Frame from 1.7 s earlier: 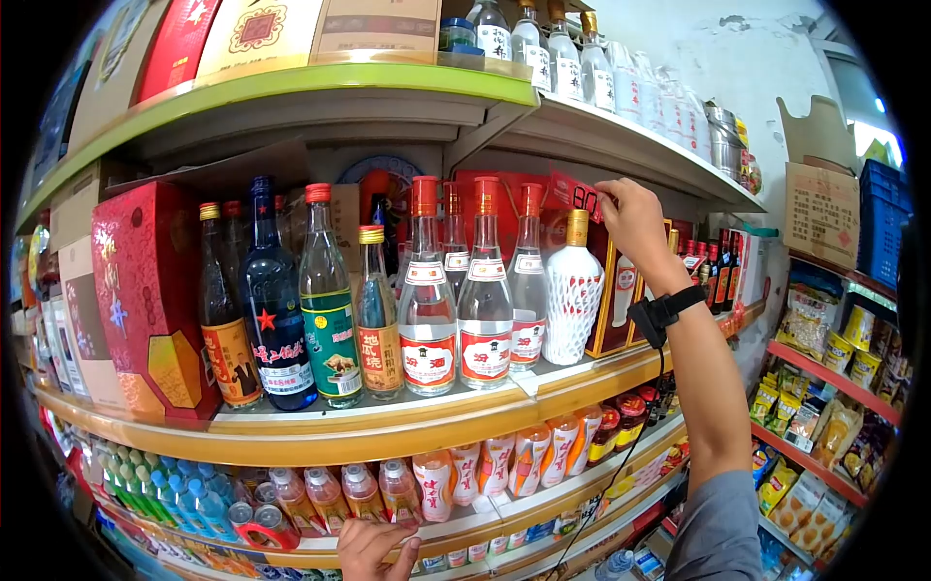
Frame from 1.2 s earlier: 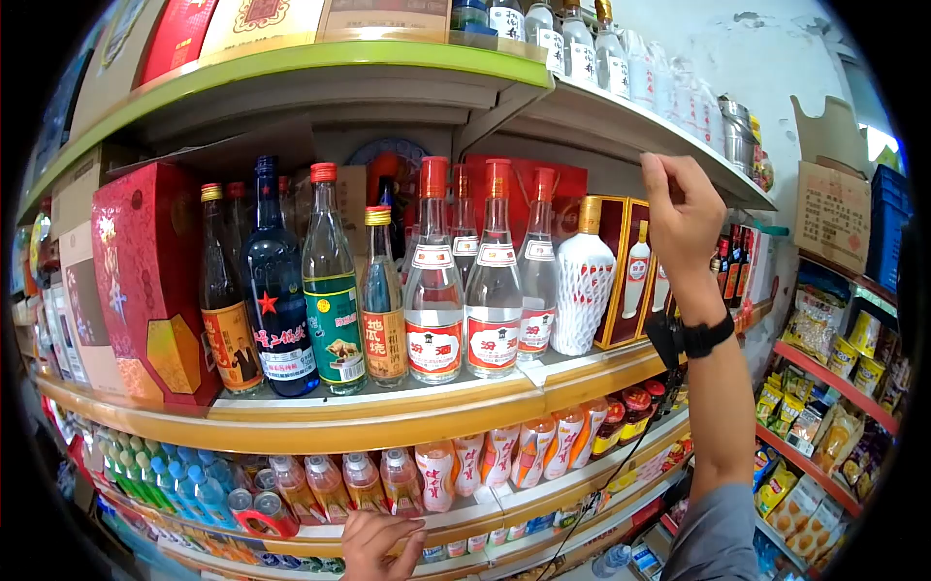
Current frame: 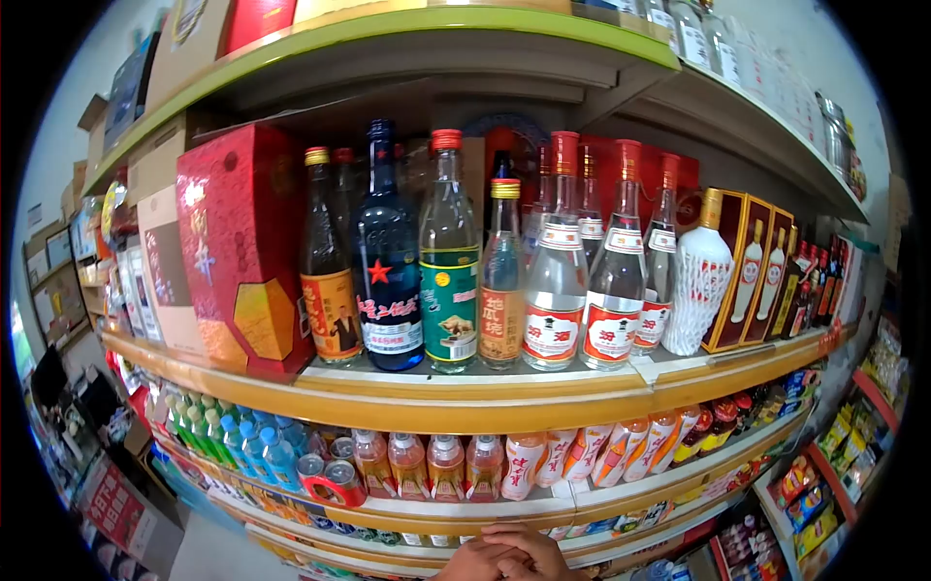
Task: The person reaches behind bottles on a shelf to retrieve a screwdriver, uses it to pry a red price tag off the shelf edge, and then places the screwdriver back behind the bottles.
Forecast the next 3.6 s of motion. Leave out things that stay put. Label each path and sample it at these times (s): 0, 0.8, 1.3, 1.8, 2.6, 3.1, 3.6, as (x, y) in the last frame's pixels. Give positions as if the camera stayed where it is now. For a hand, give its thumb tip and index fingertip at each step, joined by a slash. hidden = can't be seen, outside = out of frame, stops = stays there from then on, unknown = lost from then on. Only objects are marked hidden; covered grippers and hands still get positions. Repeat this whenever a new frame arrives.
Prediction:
left hand: (528, 573)/(528, 563) (590, 562)/(587, 553) (680, 539)/(675, 535) (724, 530)/(720, 529) (723, 525)/(723, 519) (749, 502)/(743, 493) (765, 493)/(754, 482)
right hand: (499, 563)/(490, 537) (571, 574)/(562, 521) (685, 527)/(677, 508) (755, 508)/(741, 502) (749, 496)/(734, 493) (772, 467)/(758, 471) (767, 489)/(759, 490)

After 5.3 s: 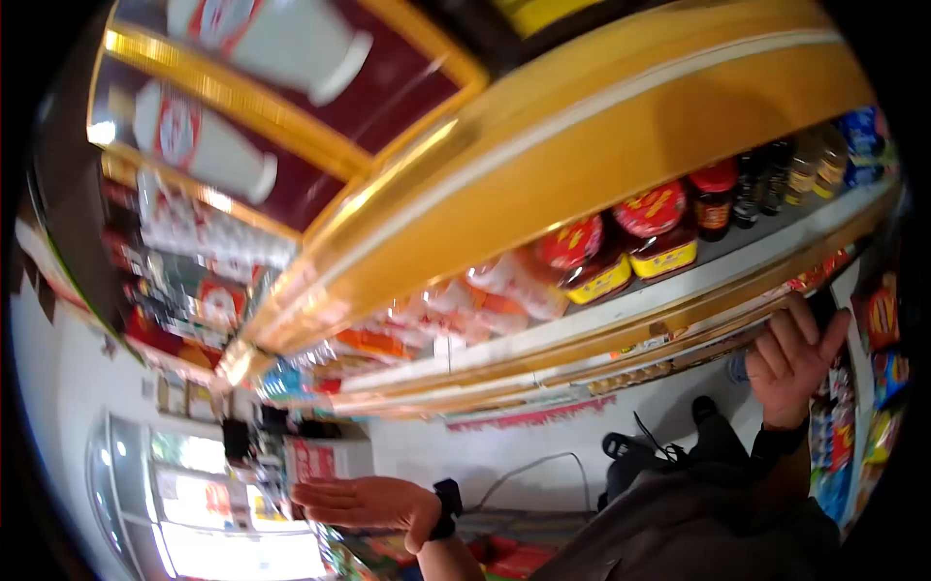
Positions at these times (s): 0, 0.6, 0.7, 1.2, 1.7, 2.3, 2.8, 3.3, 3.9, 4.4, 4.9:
left hand: (401, 556)/(300, 515) outside/(410, 526) outside/(517, 546) (731, 545)/(723, 529) (502, 523)/(408, 510) (594, 551)/(536, 560) (489, 520)/(552, 435) outside/(524, 538) outside/(478, 575) outside/(517, 570) (440, 573)/(413, 568)
right hand: (842, 304)/(804, 335) (790, 396)/(804, 368) (759, 423)/(781, 388) (671, 433)/(693, 412) (666, 400)/(689, 393) (727, 394)/(745, 395) (696, 518)/(692, 516) (733, 468)/(717, 483) (595, 568)/(621, 567) (731, 547)/(756, 538) (801, 517)/(840, 500)

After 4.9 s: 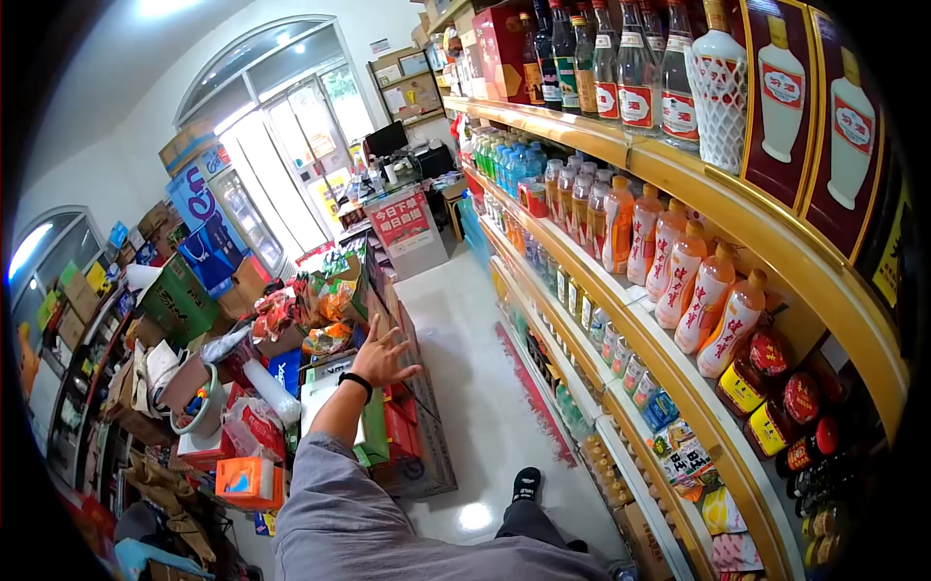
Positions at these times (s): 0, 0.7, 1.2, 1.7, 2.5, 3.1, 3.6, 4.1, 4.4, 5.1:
left hand: (419, 366)/(406, 340) (521, 389)/(496, 395) (526, 424)/(517, 420) (461, 420)/(456, 416) (537, 488)/(533, 484) (594, 435)/(571, 433) (595, 384)/(568, 383) (564, 435)/(537, 431) (540, 439)/(505, 439) (481, 406)/(449, 418)
right hand: outside (636, 485)/(663, 505) (675, 462)/(714, 481) unknown

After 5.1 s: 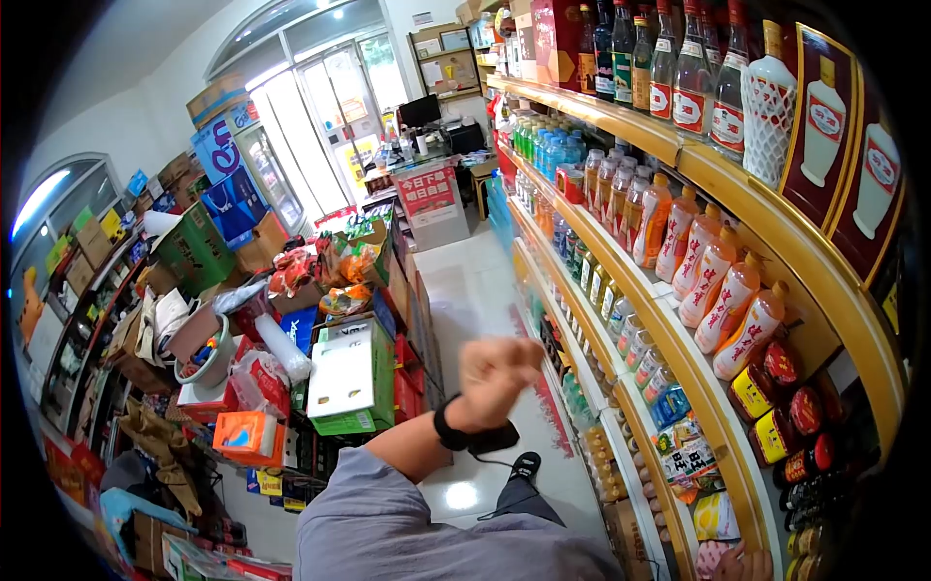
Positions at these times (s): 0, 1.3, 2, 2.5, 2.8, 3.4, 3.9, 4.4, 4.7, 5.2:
left hand: (533, 369)/(495, 380) outside (654, 563)/(716, 539) (704, 542)/(690, 541) (709, 559)/(744, 535) (807, 305)/(815, 279) (808, 288)/(808, 274) (808, 291)/(816, 282) (807, 286)/(810, 274) (800, 259)/(798, 237)
right hand: (742, 544)/(740, 554) (613, 569)/(611, 545) (675, 529)/(671, 508) (683, 504)/(695, 494) (682, 503)/(716, 483) (737, 520)/(740, 512) (734, 531)/(733, 525) (726, 529)/(724, 524) (721, 529)/(718, 525) (721, 535)/(717, 531)

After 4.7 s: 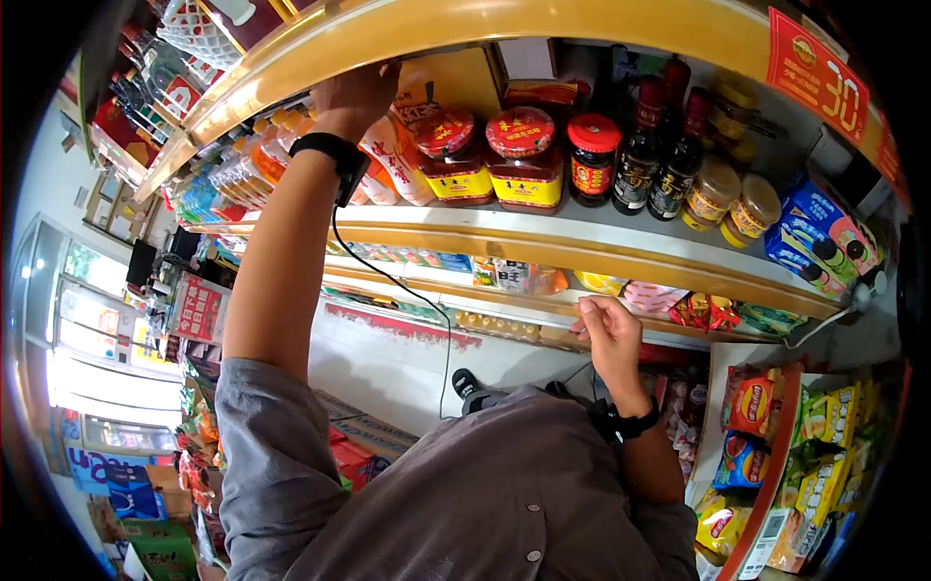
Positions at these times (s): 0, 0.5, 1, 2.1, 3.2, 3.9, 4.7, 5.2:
green and yellow screwdriver: hidden hidden hidden (481, 272) (506, 312) (520, 318) (486, 320) (517, 318)
left hand: (395, 56)/(392, 45) (382, 45)/(367, 34) (353, 53)/(337, 40) (393, 295)/(397, 267) (470, 343)/(439, 315) (474, 362)/(444, 354) (382, 315)/(400, 292) (414, 325)/(434, 308)
right hand: (584, 301)/(579, 298) (592, 305)/(586, 304) (586, 309)/(581, 308) (587, 258)/(577, 222) (539, 302)/(536, 292) (565, 289)/(561, 278) (588, 334)/(578, 308) (605, 312)/(603, 308)

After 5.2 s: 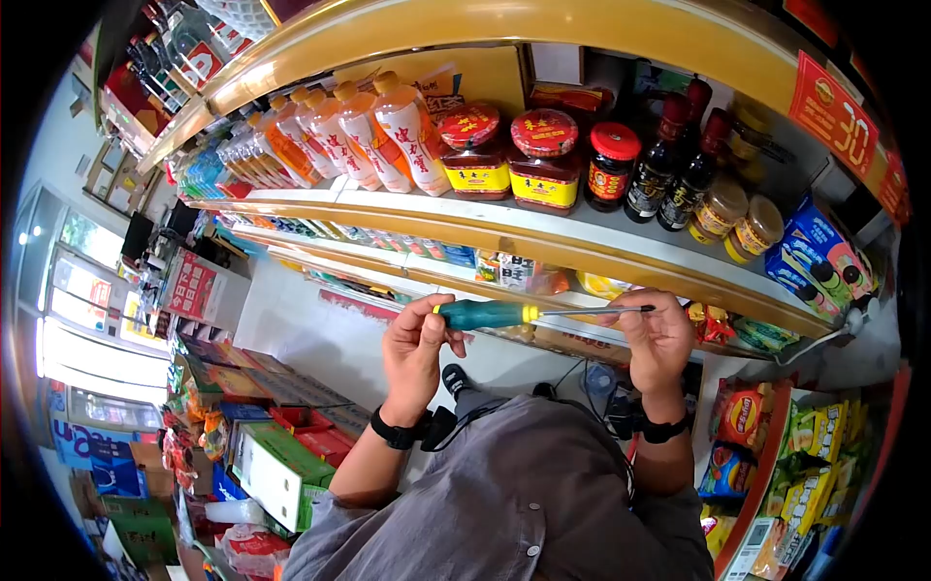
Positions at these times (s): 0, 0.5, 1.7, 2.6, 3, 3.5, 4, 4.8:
green and yellow screwdriver: (532, 312) (534, 320) (466, 344) (499, 326) (359, 228) (332, 88) hidden hidden
left hand: (430, 312)/(448, 297) (458, 337)/(457, 298) (317, 329)/(410, 287) (443, 336)/(438, 312) (302, 279)/(296, 243) (315, 115)/(301, 101) (368, 53)/(352, 47) (395, 37)/(388, 27)
right hand: (617, 312)/(615, 308) (634, 303)/(629, 322) (528, 341)/(529, 351) (569, 314)/(576, 315) (592, 292)/(582, 297) (586, 316)/(576, 326) (606, 323)/(593, 332) (632, 335)/(621, 350)

